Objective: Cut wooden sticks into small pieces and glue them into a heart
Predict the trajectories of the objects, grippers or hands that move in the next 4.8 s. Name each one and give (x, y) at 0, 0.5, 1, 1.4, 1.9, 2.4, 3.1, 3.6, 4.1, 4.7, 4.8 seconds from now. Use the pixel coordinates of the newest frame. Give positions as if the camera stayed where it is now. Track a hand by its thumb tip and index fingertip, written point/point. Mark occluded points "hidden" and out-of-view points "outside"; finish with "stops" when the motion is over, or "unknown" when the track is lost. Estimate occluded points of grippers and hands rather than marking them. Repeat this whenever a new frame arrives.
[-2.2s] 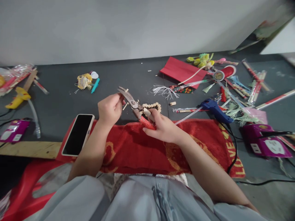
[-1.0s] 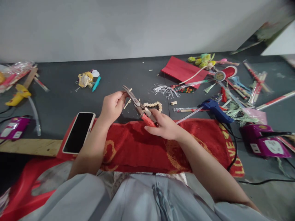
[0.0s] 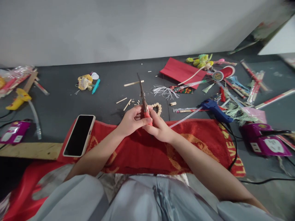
red-handled pruning shears: (144, 105) (144, 106) (144, 106) (145, 105) (139, 108) (139, 109) (139, 110) (140, 109) (144, 106) stops
thin wooden stick: (134, 83) (133, 84) (133, 84) (133, 83) (126, 91) (126, 94) (124, 96) (126, 93) (133, 84) stops
left hand: (154, 122)/(153, 111) (154, 125)/(149, 116) (155, 124)/(149, 116) (150, 117)/(149, 108) (124, 95)/(125, 94) (122, 96)/(126, 101) (123, 98)/(125, 101) (124, 94)/(125, 98) (150, 120)/(153, 111) stops
right hand: (141, 126)/(141, 114) (142, 126)/(141, 114) (142, 126)/(142, 115) (142, 124)/(144, 116) (142, 127)/(147, 118) (144, 131)/(150, 120) (145, 132)/(150, 120) (143, 127)/(150, 120) (141, 125)/(145, 118) (141, 125)/(141, 117) (141, 125)/(141, 117)

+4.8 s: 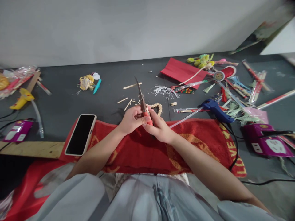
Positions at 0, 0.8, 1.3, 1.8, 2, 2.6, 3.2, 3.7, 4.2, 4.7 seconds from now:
thin wooden stick: (133, 85) (132, 86) (131, 85) (127, 92) (126, 93) (125, 93) (125, 93) (133, 84) stops
left hand: (151, 120)/(152, 112) (151, 119)/(152, 113) (148, 117)/(149, 109) (124, 96)/(126, 94) (122, 97)/(125, 99) (121, 97)/(127, 102) (122, 98)/(126, 99) (132, 97)/(129, 93) (154, 119)/(151, 117) (155, 119)/(150, 119)
right hand: (142, 125)/(142, 116) (141, 124)/(142, 116) (142, 125)/(143, 116) (145, 128)/(150, 118) (146, 128)/(149, 118) (148, 129)/(149, 117) (146, 128)/(148, 117) (144, 122)/(150, 116) (143, 124)/(145, 116) (143, 124)/(147, 119)

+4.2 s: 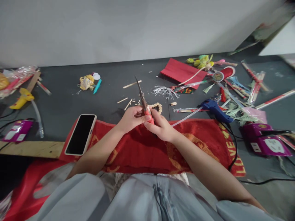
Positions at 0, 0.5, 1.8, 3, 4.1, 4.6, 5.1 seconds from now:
red-handled pruning shears: (144, 105) (144, 106) (144, 106) (150, 104) (152, 100) stops
thin wooden stick: (132, 84) (132, 86) (124, 97) (110, 83) (124, 81) (128, 93) (124, 97)
small cut piece of wood: hidden hidden (117, 80) (117, 80) (131, 78) (135, 92) hidden
left hand: (154, 119)/(151, 117) (155, 119)/(150, 118) (124, 91)/(127, 101) (114, 86)/(113, 87) (126, 88)/(122, 86) (132, 100)/(126, 99) (128, 100)/(123, 104)
right hand: (143, 124)/(144, 116) (143, 124)/(146, 119) (146, 120)/(147, 121) (148, 114)/(149, 116) (150, 111)/(151, 114) (149, 112)/(151, 114) (151, 111)/(152, 112)

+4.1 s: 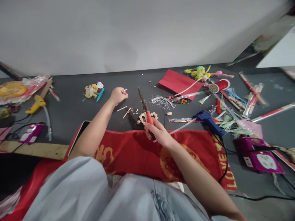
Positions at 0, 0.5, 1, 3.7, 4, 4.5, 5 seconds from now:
red-handled pruning shears: (147, 112) (146, 112) (148, 112) (140, 122) (138, 123) stops
thin wooden stick: (124, 91) (127, 103) (124, 106) (122, 103) (124, 104) stops
small cut piece of wood: (126, 96) (126, 111) hidden hidden hidden hidden hidden
left hand: (126, 98)/(123, 96) (131, 109)/(125, 109) (127, 109)/(123, 113) (124, 104)/(126, 107) (125, 105)/(128, 105) (125, 106)/(128, 107) (125, 106)/(128, 108)
right hand: (144, 123)/(146, 124) (143, 123)/(146, 124) (145, 123)/(147, 123) (140, 126)/(140, 128) (140, 127)/(140, 130) (139, 128)/(140, 131) (138, 128)/(140, 131)

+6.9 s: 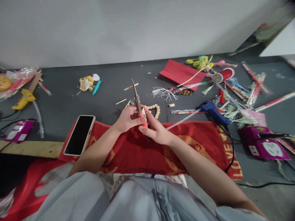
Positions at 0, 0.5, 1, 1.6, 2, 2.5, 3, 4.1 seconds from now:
red-handled pruning shears: (140, 110) (141, 110) (141, 110) (138, 115) (138, 116) (139, 114) (143, 106) (144, 108)
thin wooden stick: (131, 87) (131, 88) (129, 89) (126, 95) (124, 97) (126, 93) (134, 85) (134, 89)
left hand: (147, 121)/(148, 113) (147, 120)/(147, 114) (125, 95)/(127, 92) (122, 97)/(120, 106) (123, 97)/(119, 108) (124, 95)/(125, 103) (150, 124)/(149, 115) (153, 120)/(150, 115)
right hand: (137, 128)/(137, 108) (138, 126)/(137, 107) (141, 130)/(143, 119) (140, 134)/(143, 124) (141, 136)/(145, 126) (140, 132)/(144, 123) (142, 128)/(142, 113) (142, 125)/(147, 121)

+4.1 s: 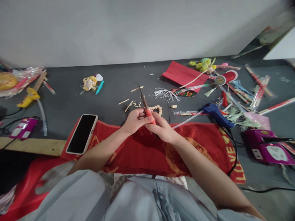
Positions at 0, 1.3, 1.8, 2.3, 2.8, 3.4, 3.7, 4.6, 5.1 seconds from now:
red-handled pruning shears: (147, 109) (141, 114) (140, 116) (140, 114) (144, 109) (144, 109) (143, 109) (140, 109) (137, 113)
thin wooden stick: (137, 89) (129, 97) (126, 99) (128, 97) (135, 89) (135, 89) (135, 90) (133, 93) (128, 96)
left hand: (155, 120)/(153, 116) (127, 99)/(126, 107) (128, 99)/(125, 107) (129, 96)/(128, 103) (152, 123)/(149, 117) (153, 123)/(150, 117) (154, 122)/(150, 118) (130, 98)/(130, 94) (122, 99)/(125, 105)
right hand: (144, 125)/(149, 121) (143, 132)/(147, 124) (144, 135)/(148, 125) (143, 132)/(147, 125) (142, 127)/(144, 119) (142, 128)/(145, 120) (142, 127)/(144, 119) (140, 130)/(147, 120) (141, 134)/(145, 121)

